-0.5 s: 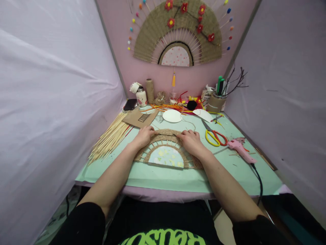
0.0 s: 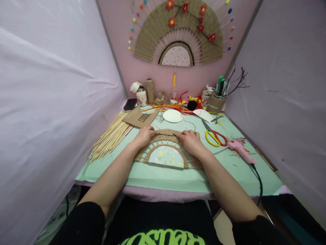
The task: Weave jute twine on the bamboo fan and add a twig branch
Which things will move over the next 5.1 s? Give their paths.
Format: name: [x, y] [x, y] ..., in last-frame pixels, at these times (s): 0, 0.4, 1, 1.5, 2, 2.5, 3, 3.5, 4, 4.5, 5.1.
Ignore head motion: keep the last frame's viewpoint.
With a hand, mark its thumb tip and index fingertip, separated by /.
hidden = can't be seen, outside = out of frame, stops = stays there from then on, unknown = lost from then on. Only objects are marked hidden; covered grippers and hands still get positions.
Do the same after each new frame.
left hand: [151, 134]/[159, 134] [151, 134]/[158, 132] [160, 133]/[165, 132] [166, 140]/[171, 135] [168, 141]/[171, 136] [167, 139]/[171, 137] [166, 139]/[171, 137] [167, 139]/[171, 137] [168, 140]/[171, 137] [156, 132]/[160, 125] [136, 132]/[137, 134]
right hand: [183, 138]/[177, 137] [184, 137]/[177, 134] [200, 139]/[194, 137] [203, 148]/[194, 145] [201, 148]/[194, 147] [201, 147]/[194, 147] [214, 143]/[209, 139] [241, 146]/[243, 151] [245, 143]/[242, 138] [193, 132]/[189, 131] [196, 125]/[199, 134]

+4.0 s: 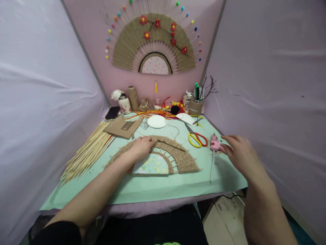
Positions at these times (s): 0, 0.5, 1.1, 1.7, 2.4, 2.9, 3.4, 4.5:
round white paper plate: [157, 122] [157, 122] [157, 122] [157, 122] [122, 118] [93, 122] stops
left hand: [152, 148]/[156, 144] [139, 141]/[144, 133] [118, 144]/[119, 145] [110, 143]/[113, 140] [116, 148]/[119, 141] unknown
right hand: [220, 144]/[218, 139] [174, 138]/[171, 137] [177, 130]/[181, 139] [159, 136]/[160, 135] [112, 124]/[110, 113] [83, 155]/[76, 151] [159, 179]/[150, 168] [163, 164]/[154, 159]

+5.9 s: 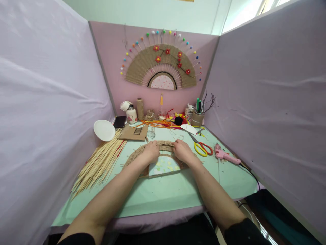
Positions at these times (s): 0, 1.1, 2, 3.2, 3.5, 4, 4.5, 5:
white half paper plate: [189, 128] [193, 131] [194, 132] [197, 131] stops
orange pipe cleaner: hidden hidden hidden [152, 123] [164, 102] [175, 129] [171, 139] [180, 158]
left hand: [156, 150]/[157, 149] [160, 159]/[167, 149] [161, 159]/[167, 150] [163, 159]/[167, 154] [162, 159]/[168, 154] [149, 139]/[160, 144] [146, 146]/[155, 144] [155, 147]/[160, 147]
right hand: [175, 147]/[173, 147] [190, 129]/[193, 127] [196, 133]/[197, 130] [155, 123]/[154, 119] [163, 94]/[164, 83] [192, 122]/[193, 117] [187, 131]/[190, 126] [172, 139]/[172, 133]

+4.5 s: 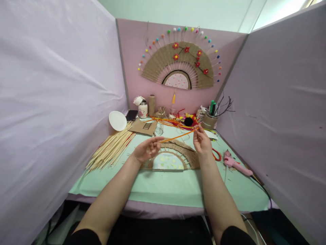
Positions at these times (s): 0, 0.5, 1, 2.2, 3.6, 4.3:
orange pipe cleaner: [178, 137] [185, 157] [150, 166] [145, 166] [171, 123] [197, 96]
left hand: [153, 139]/[163, 139] [162, 142]/[167, 143] [164, 145]/[167, 145] [162, 145]/[164, 146] [152, 133]/[160, 137] [159, 139]/[162, 142]
right hand: [196, 131]/[200, 126] [179, 137]/[180, 131] [167, 145]/[165, 140] [168, 148]/[163, 144] [186, 128]/[183, 128] [209, 108]/[208, 109]

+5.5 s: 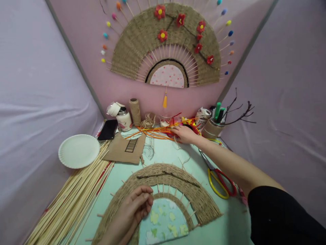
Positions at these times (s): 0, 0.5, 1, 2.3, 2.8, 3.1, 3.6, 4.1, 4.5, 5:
red pipe cleaner: [176, 120] [177, 123] [174, 124] [174, 123] [175, 125] [179, 115] [184, 108] [187, 103] [124, 194] [114, 210]
left hand: [149, 193]/[151, 192] [144, 191]/[147, 186] [130, 187]/[131, 188] [130, 187]/[129, 188] [130, 187]/[129, 190] [131, 188]/[130, 191] [132, 189]/[131, 190] [134, 193]/[134, 191] [124, 218]/[130, 192] [148, 210]/[156, 204]
right hand: [176, 136]/[170, 131] [182, 120]/[181, 120] [185, 132]/[180, 127] [177, 129]/[177, 130] [179, 121]/[178, 122] [183, 110]/[183, 112] [187, 104]/[189, 103] [186, 105]/[188, 106] [137, 204]/[134, 204] [165, 200]/[160, 191]

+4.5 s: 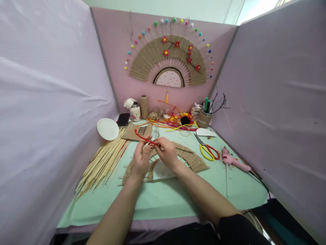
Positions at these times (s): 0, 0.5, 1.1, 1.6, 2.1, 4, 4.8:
red pipe cleaner: [146, 140] [139, 151] [156, 147] [153, 146] [157, 142] [155, 173] [158, 174]
left hand: [149, 143]/[150, 136] [160, 150]/[164, 149] [161, 152]/[161, 148] [151, 147]/[150, 150] [142, 144]/[145, 142] unknown
right hand: [154, 144]/[152, 145] [169, 145]/[167, 141] [164, 149]/[160, 146] [176, 142]/[173, 144] [176, 144]/[175, 145] [167, 150]/[161, 146] [171, 147]/[164, 145]

